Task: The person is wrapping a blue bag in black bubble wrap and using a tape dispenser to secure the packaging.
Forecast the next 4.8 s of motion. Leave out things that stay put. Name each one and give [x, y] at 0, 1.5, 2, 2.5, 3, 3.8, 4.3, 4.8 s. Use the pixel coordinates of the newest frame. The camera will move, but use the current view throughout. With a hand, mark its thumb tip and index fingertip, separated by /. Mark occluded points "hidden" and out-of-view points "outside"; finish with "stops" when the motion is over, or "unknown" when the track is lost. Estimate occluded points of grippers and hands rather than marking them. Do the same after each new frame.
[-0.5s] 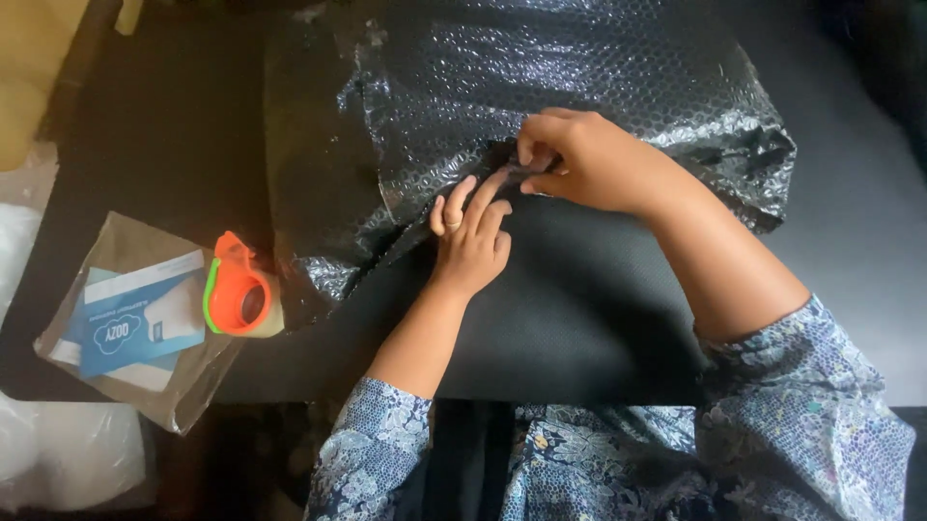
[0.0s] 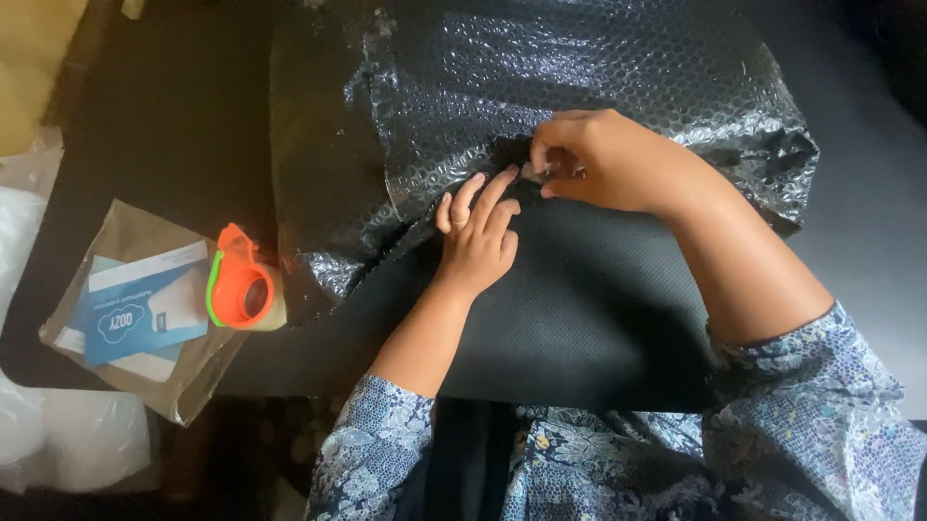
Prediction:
black bubble-wrapped package: [524, 104] [534, 100] [536, 104] [572, 138] [554, 138] [551, 133] [553, 127] [560, 125]
left hand: [497, 223]/[516, 212] [500, 217]/[507, 184] [311, 227]/[273, 207] [350, 313]/[342, 275] [396, 336]/[386, 341] [413, 302]/[418, 303] [426, 299]/[399, 305] [399, 280]/[374, 277]
right hand: [544, 195]/[544, 169] [534, 187]/[525, 145] [514, 161]/[517, 155] [433, 307]/[437, 305] [471, 309]/[454, 299] [418, 318]/[437, 315] [419, 281]/[409, 238] [467, 218]/[457, 194]

